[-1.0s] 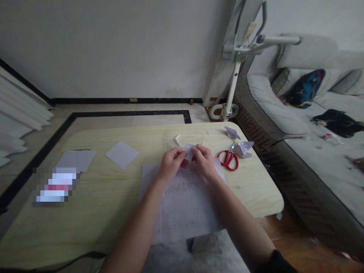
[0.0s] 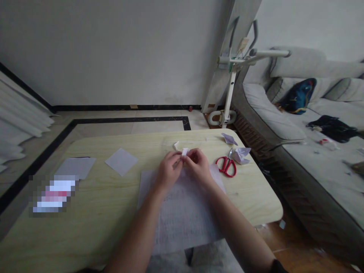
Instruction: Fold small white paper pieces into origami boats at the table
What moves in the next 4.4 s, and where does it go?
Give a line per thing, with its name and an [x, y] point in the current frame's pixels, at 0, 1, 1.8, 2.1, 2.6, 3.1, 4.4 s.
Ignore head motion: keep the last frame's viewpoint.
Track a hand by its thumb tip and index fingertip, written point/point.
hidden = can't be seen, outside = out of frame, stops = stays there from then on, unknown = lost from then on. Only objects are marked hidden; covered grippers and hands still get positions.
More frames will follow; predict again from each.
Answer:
left hand: [184, 158]/[187, 159] [183, 156]/[184, 158] [182, 153]/[181, 152] [179, 152]/[180, 150] [181, 153]/[182, 150] stops

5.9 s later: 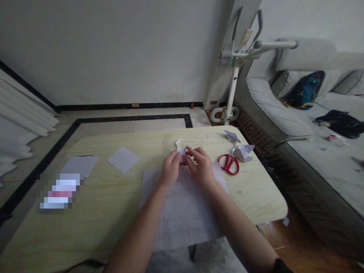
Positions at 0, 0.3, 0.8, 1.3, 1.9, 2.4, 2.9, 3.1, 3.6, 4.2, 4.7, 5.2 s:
left hand: [183, 151]/[187, 152] [182, 151]/[186, 152] [181, 151]/[185, 149] [182, 153]/[188, 148] [184, 154]/[187, 148] [184, 154]/[185, 147] [182, 154]/[187, 148] [183, 154]/[186, 148] [184, 153]/[188, 149] [184, 154]/[188, 151] [184, 154]/[183, 154] [182, 152]/[176, 149]
right hand: [186, 156]/[184, 148] [186, 157]/[182, 147] [185, 158]/[181, 150] [187, 154]/[188, 157] [186, 156]/[188, 156] [185, 157]/[185, 155] [185, 156]/[187, 158] [186, 155]/[187, 157] stops

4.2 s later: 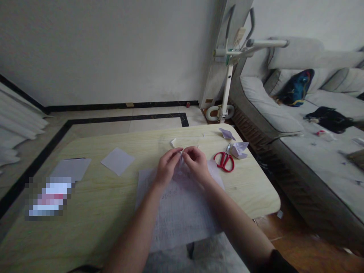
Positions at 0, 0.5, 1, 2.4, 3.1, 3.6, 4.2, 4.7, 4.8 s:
left hand: [180, 153]/[183, 150] [180, 153]/[179, 153] [177, 151]/[172, 149] [179, 153]/[178, 152] [183, 154]/[182, 151] [180, 154]/[183, 153] [182, 151]/[185, 154] [184, 152]/[188, 156] [187, 154]/[189, 154]

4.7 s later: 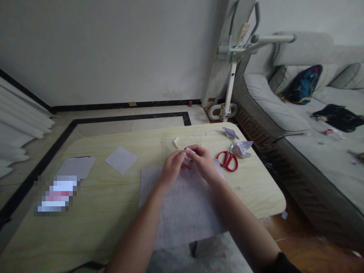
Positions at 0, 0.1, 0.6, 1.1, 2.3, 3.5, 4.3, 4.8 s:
left hand: [186, 151]/[190, 155] [190, 153]/[192, 153] [191, 153]/[193, 153] [190, 153]/[191, 155] [185, 152]/[188, 157] [182, 154]/[181, 163] [180, 152]/[180, 161] [181, 152]/[182, 159]
right hand: [186, 151]/[186, 151] [186, 150]/[187, 152] [187, 150]/[186, 152] [188, 150]/[187, 153] [186, 150]/[188, 154] [184, 156]/[187, 164] [183, 159]/[185, 164] [187, 151]/[190, 157]

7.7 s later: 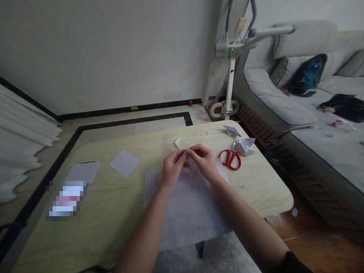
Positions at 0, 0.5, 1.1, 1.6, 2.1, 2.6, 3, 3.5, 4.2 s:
left hand: [189, 151]/[189, 151] [189, 153]/[190, 155] [191, 155]/[192, 157] [193, 155]/[192, 159] [190, 154]/[191, 159] [191, 155]/[191, 160] [189, 156]/[190, 161] [189, 156]/[189, 163] [186, 157]/[186, 167]

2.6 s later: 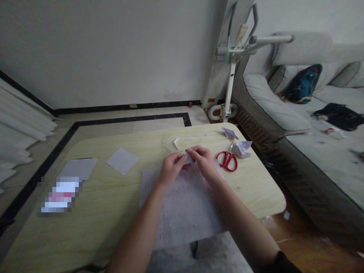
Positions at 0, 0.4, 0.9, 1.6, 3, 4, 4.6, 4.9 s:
left hand: [189, 155]/[189, 160] [187, 156]/[189, 161] [187, 156]/[187, 163] [185, 157]/[184, 167] stops
right hand: [188, 150]/[188, 154] [187, 151]/[188, 155] [186, 152]/[188, 158] [186, 154]/[188, 158] [187, 152]/[190, 161] [187, 152]/[190, 159] [189, 151]/[190, 155] [189, 149]/[191, 154]

